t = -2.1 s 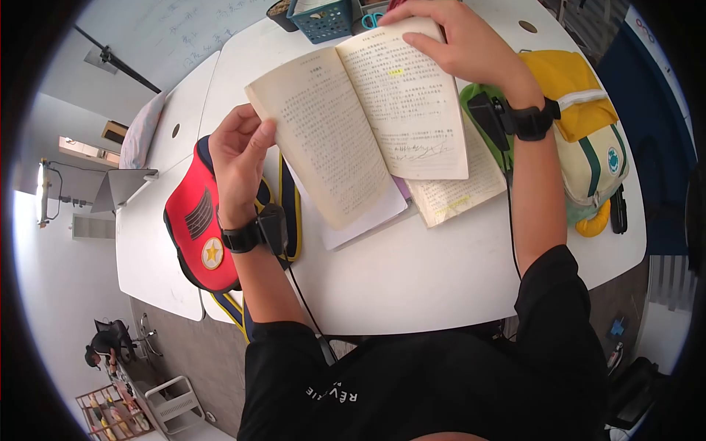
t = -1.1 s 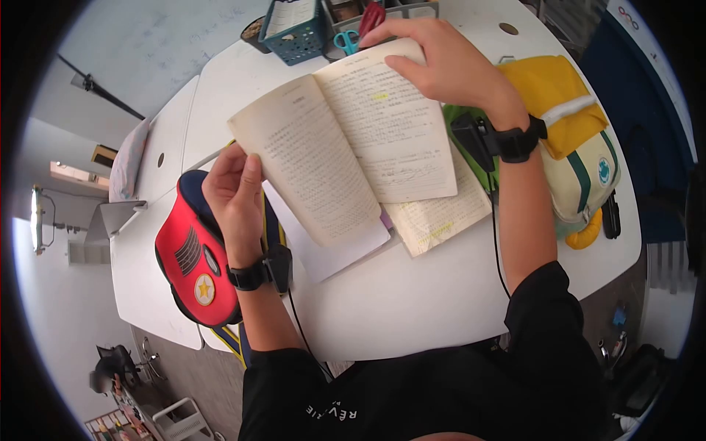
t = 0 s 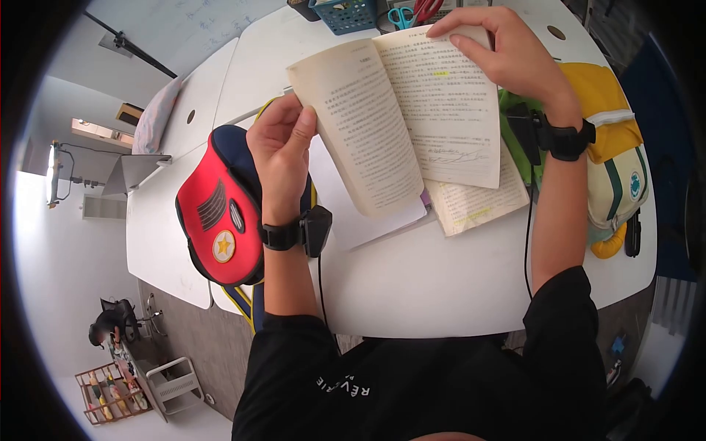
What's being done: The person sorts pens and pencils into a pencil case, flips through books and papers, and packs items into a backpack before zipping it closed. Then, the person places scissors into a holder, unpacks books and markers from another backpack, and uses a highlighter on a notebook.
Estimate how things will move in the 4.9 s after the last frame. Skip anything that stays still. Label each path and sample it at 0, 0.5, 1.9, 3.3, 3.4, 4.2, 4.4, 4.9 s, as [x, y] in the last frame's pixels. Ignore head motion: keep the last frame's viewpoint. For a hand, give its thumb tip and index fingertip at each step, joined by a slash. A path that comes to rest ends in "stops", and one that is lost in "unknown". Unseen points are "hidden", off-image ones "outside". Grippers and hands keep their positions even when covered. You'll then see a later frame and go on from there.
right hand: [458, 39]/[439, 33] [447, 23]/[441, 38] [472, 44]/[456, 40] [473, 6]/[455, 41] [466, 27]/[456, 41] [464, 41]/[449, 35] [462, 41]/[454, 40] [450, 40]/[450, 40]

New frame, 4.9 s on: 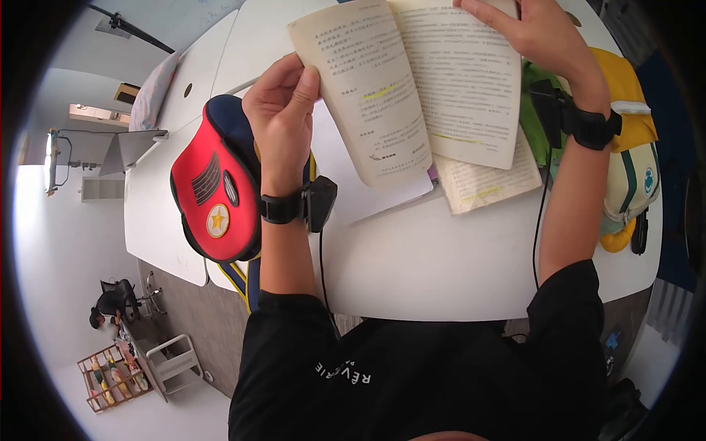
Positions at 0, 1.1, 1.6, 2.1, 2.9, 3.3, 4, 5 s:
right hand: [469, 3]/[468, 5] outside/[472, 2] [493, 11]/[473, 4] [481, 8]/[475, 6] [481, 8]/[480, 5] outside/[477, 7] [497, 6]/[477, 2] [487, 0]/[483, 5]

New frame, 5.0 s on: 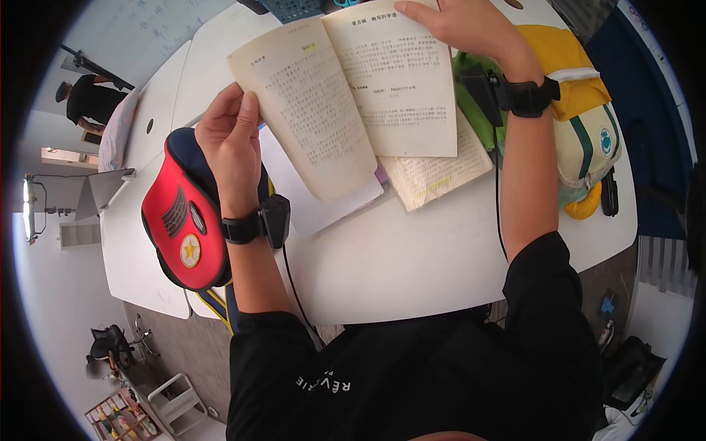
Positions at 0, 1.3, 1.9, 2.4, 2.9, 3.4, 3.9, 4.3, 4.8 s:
right hand: [404, 1]/[403, 6] outside/[392, 8] [409, 2]/outside [411, 2]/[386, 0] outside/[381, 7] [413, 10]/[395, 10] [400, 1]/[399, 13] outside/[401, 10] [413, 5]/[393, 3]

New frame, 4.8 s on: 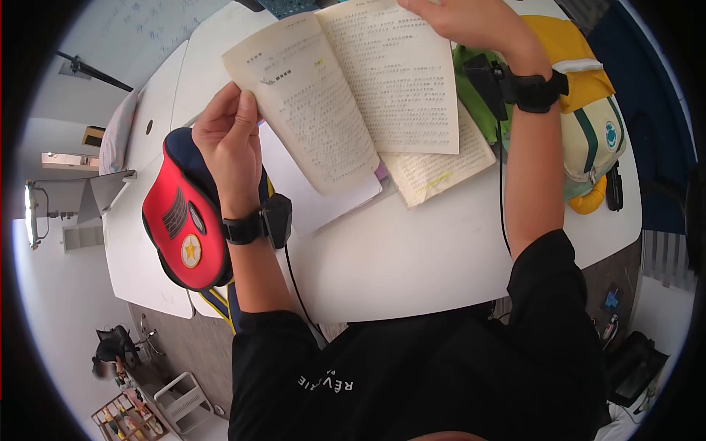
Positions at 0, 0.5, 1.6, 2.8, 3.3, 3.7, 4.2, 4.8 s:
right hand: outside [413, 0]/outside outside/[396, 0] [411, 2]/outside outside/[386, 0] outside/[393, 2] outside outside

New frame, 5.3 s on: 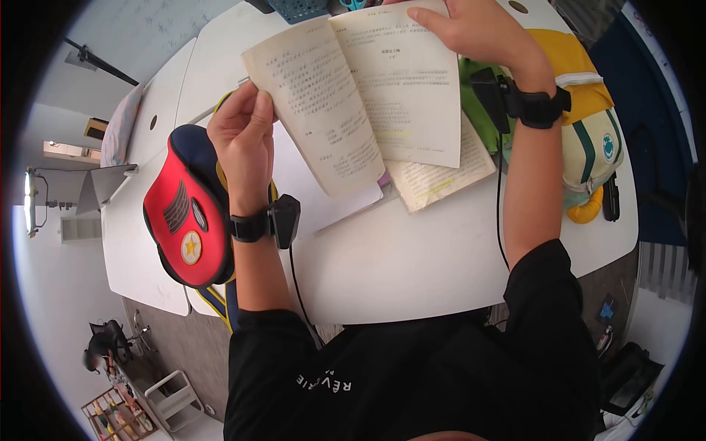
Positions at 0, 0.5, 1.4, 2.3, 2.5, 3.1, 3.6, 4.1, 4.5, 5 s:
right hand: [414, 8]/[401, 8] [420, 10]/[393, 4] [414, 11]/[395, 6] outside/[396, 7] outside/[405, 22] [424, 15]/[394, 10] outside/[400, 12] [419, 10]/[392, 5] [424, 14]/[397, 10] [426, 16]/[397, 10]

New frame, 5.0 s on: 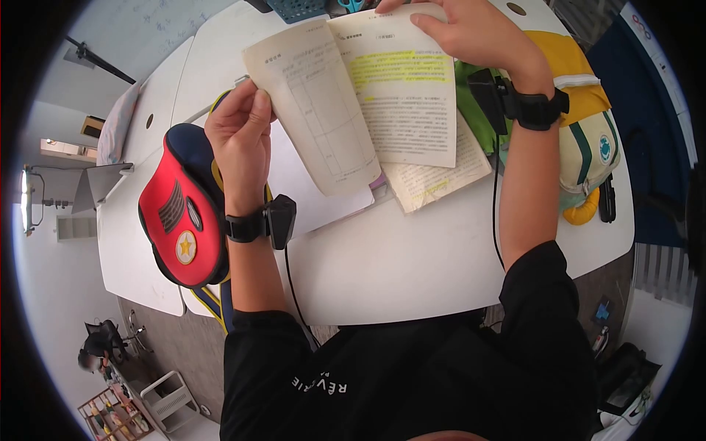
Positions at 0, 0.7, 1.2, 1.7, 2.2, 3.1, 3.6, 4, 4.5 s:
right hand: [424, 16]/[395, 10] [408, 8]/[395, 11] [415, 11]/[394, 9] [410, 11]/[394, 7] [400, 7]/[392, 10] [422, 16]/[394, 10] [410, 14]/[394, 13] outside/[400, 16] [421, 21]/[392, 14]

